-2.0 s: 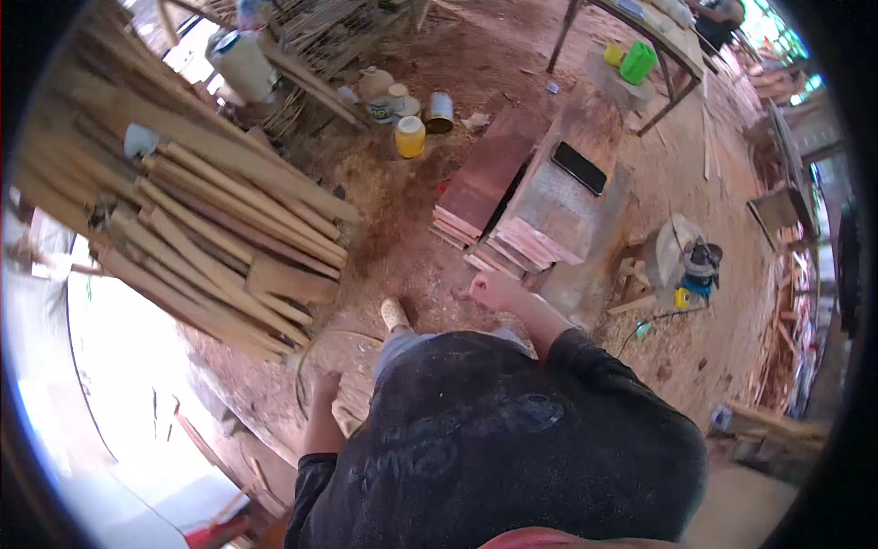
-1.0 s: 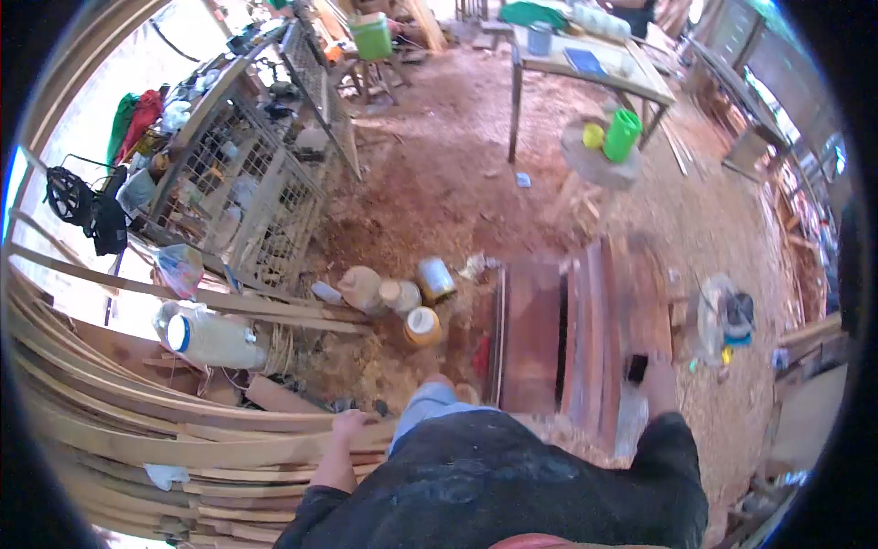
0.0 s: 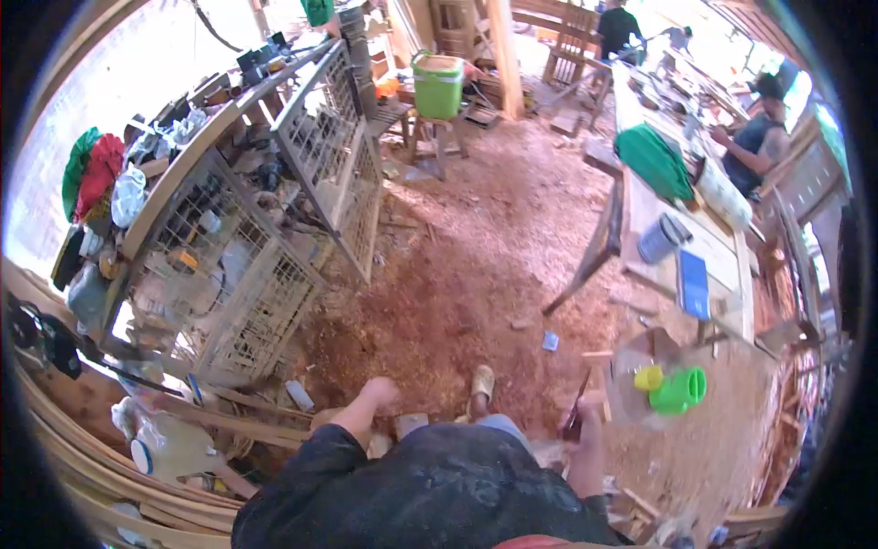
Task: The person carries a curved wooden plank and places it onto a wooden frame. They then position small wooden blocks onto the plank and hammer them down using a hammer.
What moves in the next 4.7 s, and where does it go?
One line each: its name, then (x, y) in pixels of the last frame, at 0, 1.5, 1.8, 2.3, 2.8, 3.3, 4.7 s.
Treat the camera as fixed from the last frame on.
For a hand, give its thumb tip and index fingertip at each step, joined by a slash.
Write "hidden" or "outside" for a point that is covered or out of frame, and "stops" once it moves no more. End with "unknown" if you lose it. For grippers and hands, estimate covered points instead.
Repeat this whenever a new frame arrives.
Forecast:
black smartphone: (573, 420) (340, 29) (319, 28) (310, 34) (311, 30) (314, 36) hidden
left hand: (398, 395)/(393, 391) (369, 255)/(375, 254) (386, 224)/(392, 225) (374, 242)/(380, 243) (364, 238)/(369, 241) (366, 242)/(370, 246) (366, 218)/(371, 224)
right hand: (583, 400)/(579, 400) (335, 22)/(336, 19) (327, 30)/(328, 24) (314, 32)/(316, 27) (319, 25)/(320, 24) (317, 31)/(318, 28) (363, 57)/(365, 53)

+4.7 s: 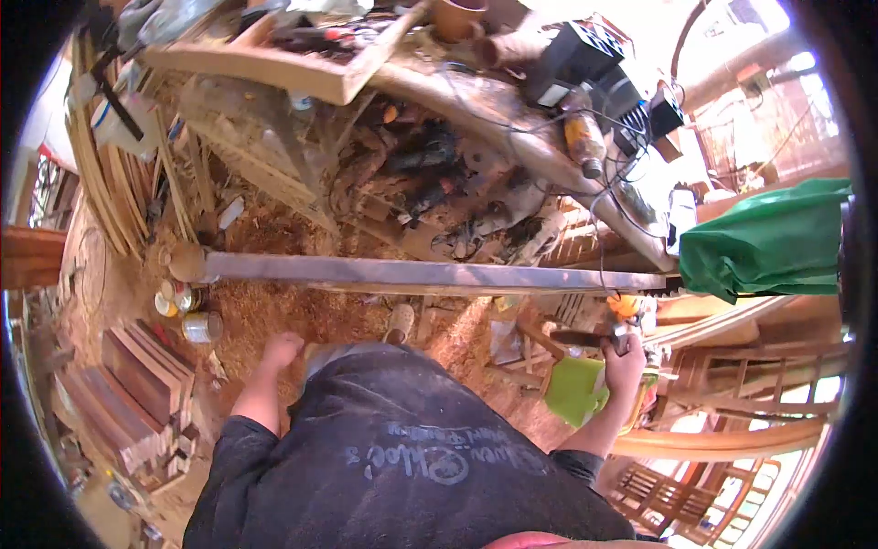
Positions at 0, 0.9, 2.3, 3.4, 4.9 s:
claw hammer: (590, 339) (150, 405) (40, 287) hidden hidden
left hand: (299, 342)/(298, 344) (172, 427)/(167, 419) (41, 328)/(45, 331) (36, 364)/(39, 367) unknown
right hand: (605, 342)/(617, 343) (134, 398)/(138, 389) (41, 290)/(40, 287) (45, 294)/(47, 292) unknown

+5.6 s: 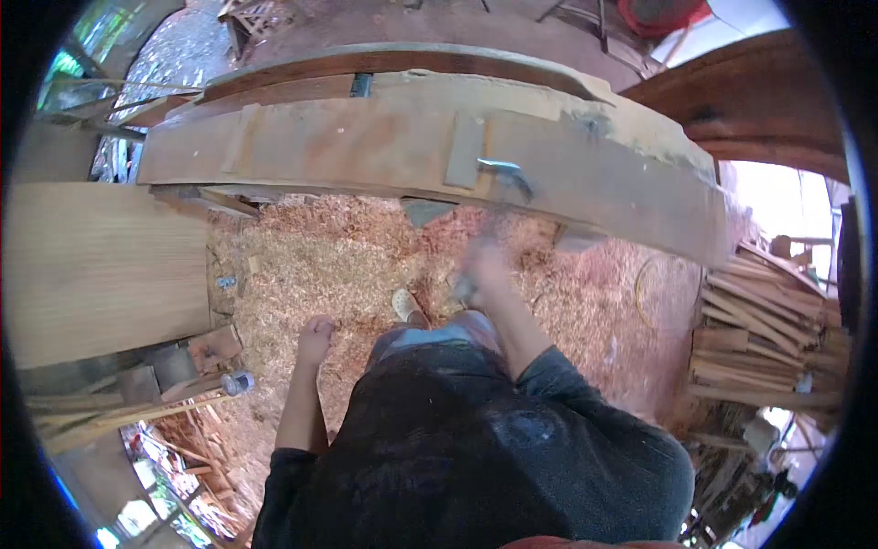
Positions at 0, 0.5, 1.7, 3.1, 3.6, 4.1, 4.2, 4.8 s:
claw hammer: (491, 220) (644, 264) (437, 222) (569, 209) (579, 103) (485, 111) (434, 86) (473, 105)
left hand: (330, 323)/(332, 325) (314, 340)/(317, 345) (350, 364)/(349, 361) (449, 146)/(430, 165) (431, 133)/(416, 154) (370, 129)/(356, 128) stops
right hand: (481, 249)/(484, 255) (625, 265)/(623, 271) (420, 260)/(426, 262) (566, 240)/(568, 231) (583, 116)/(586, 87) (448, 87)/(445, 81) (394, 74)/(393, 73) (427, 85)/(434, 84)

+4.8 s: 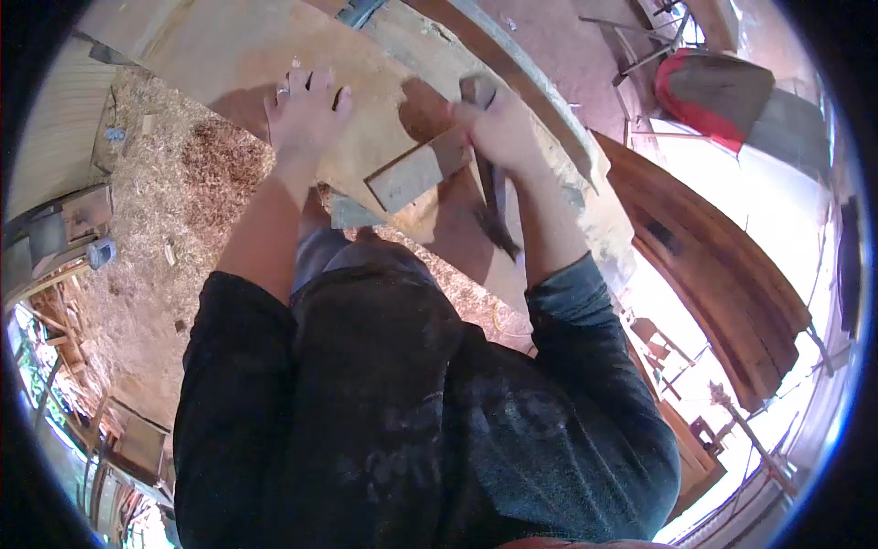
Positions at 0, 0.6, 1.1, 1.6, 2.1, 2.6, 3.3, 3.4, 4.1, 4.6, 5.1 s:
claw hammer: (490, 178) (473, 169) (469, 129) (526, 146) (578, 235) (574, 262) (486, 272) (477, 266) (525, 229) (496, 234) (446, 248)
small flat wooden block: (416, 172) (416, 172) (416, 172) (416, 172) (416, 172) (441, 152) (398, 123) (359, 137) (342, 118) (329, 132) (327, 130)
left hand: (341, 93)/(322, 77) (337, 102)/(322, 83) (358, 66)/(344, 49) (394, 48)/(388, 41) (405, 43)/(393, 34) (424, 201)/(455, 152) (412, 139)/(419, 146) (360, 150)/(375, 161) (304, 168)/(299, 114) (278, 163)/(282, 108) (273, 141)/(279, 157)
right hand: (457, 108)/(463, 105) (449, 101)/(466, 99) (438, 41)/(450, 44) (492, 41)/(504, 73) (628, 258)/(625, 268) (634, 271)/(623, 280) (478, 320)/(472, 300) (458, 299)/(456, 271) (521, 252)/(537, 229) (494, 259)/(495, 224) (428, 265)/(458, 198)

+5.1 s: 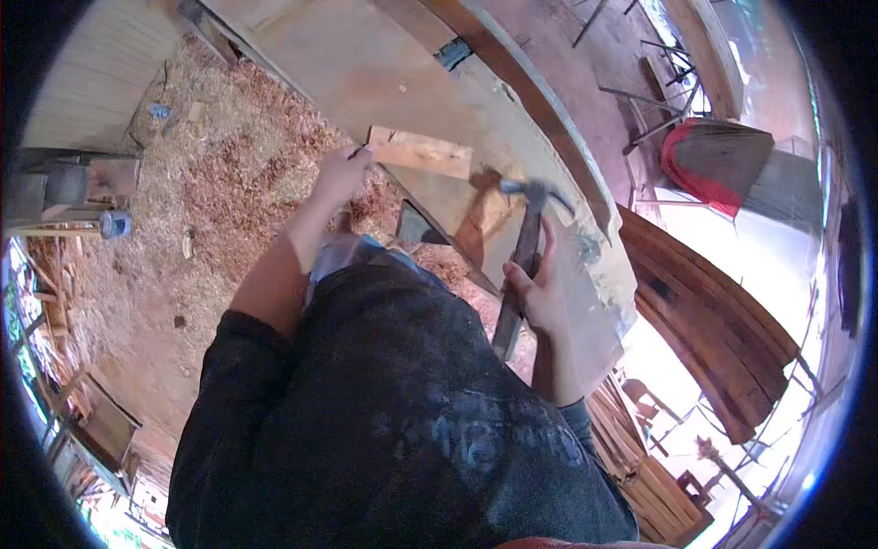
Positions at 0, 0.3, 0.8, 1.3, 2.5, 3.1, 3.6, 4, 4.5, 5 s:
claw hammer: (525, 254) (451, 94) (448, 98) (450, 154) (602, 285) (555, 169) (537, 157) (557, 168) (572, 161) (573, 178)
small flat wooden block: (420, 152) (420, 152) (420, 152) (420, 152) (476, 205) (511, 218) stops
left hand: (372, 148)/(369, 164) (373, 147)/(366, 163) (373, 151)/(367, 163) (370, 151)/(367, 166) (462, 222)/(471, 187) (514, 236)/(506, 203) (512, 234)/(502, 204) (512, 232)/(502, 201) (515, 235)/(504, 202) (516, 241)/(502, 208)
right hand: (511, 265)/(537, 218) (451, 158)/(483, 68) (433, 150)/(471, 94) (441, 194)/(467, 149) (608, 286)/(619, 276) (544, 105)/(548, 116) (510, 104)/(521, 117) (547, 130)/(550, 130) (561, 77)/(559, 106) (562, 113)/(565, 140)

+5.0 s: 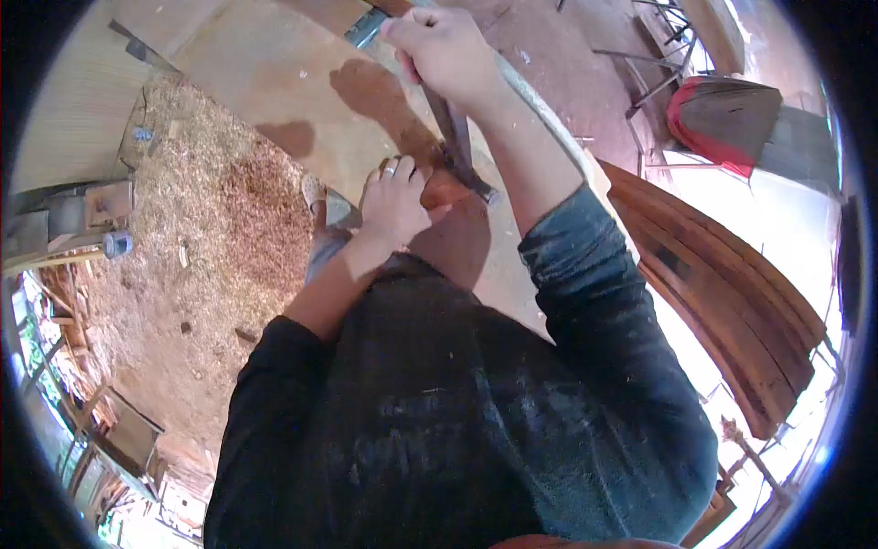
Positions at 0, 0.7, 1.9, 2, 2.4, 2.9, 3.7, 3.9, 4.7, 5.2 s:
claw hammer: (447, 121) (527, 272) (296, 110) (223, 79) (169, 43) (127, 18) (120, 15) (113, 14) (137, 1) (143, 2)
small flat wooden block: (439, 189) (466, 183) (216, 76) (156, 44) (155, 9) (138, 11) (142, 3) outside stops
left hand: (444, 215)/(424, 179) (456, 189)/(462, 162) (230, 108)/(214, 83) (167, 68)/(151, 60) (166, 12)/(152, 7) (155, 11)/(142, 8) (160, 13)/(148, 10) stops
right hand: (403, 43)/(425, 76) (557, 327)/(568, 325) (313, 31)/(333, 38) (230, 16)/(242, 21) (172, 19)/(178, 23) (129, 2)/outside (121, 5)/(126, 6) (117, 0)/(120, 1) unknown

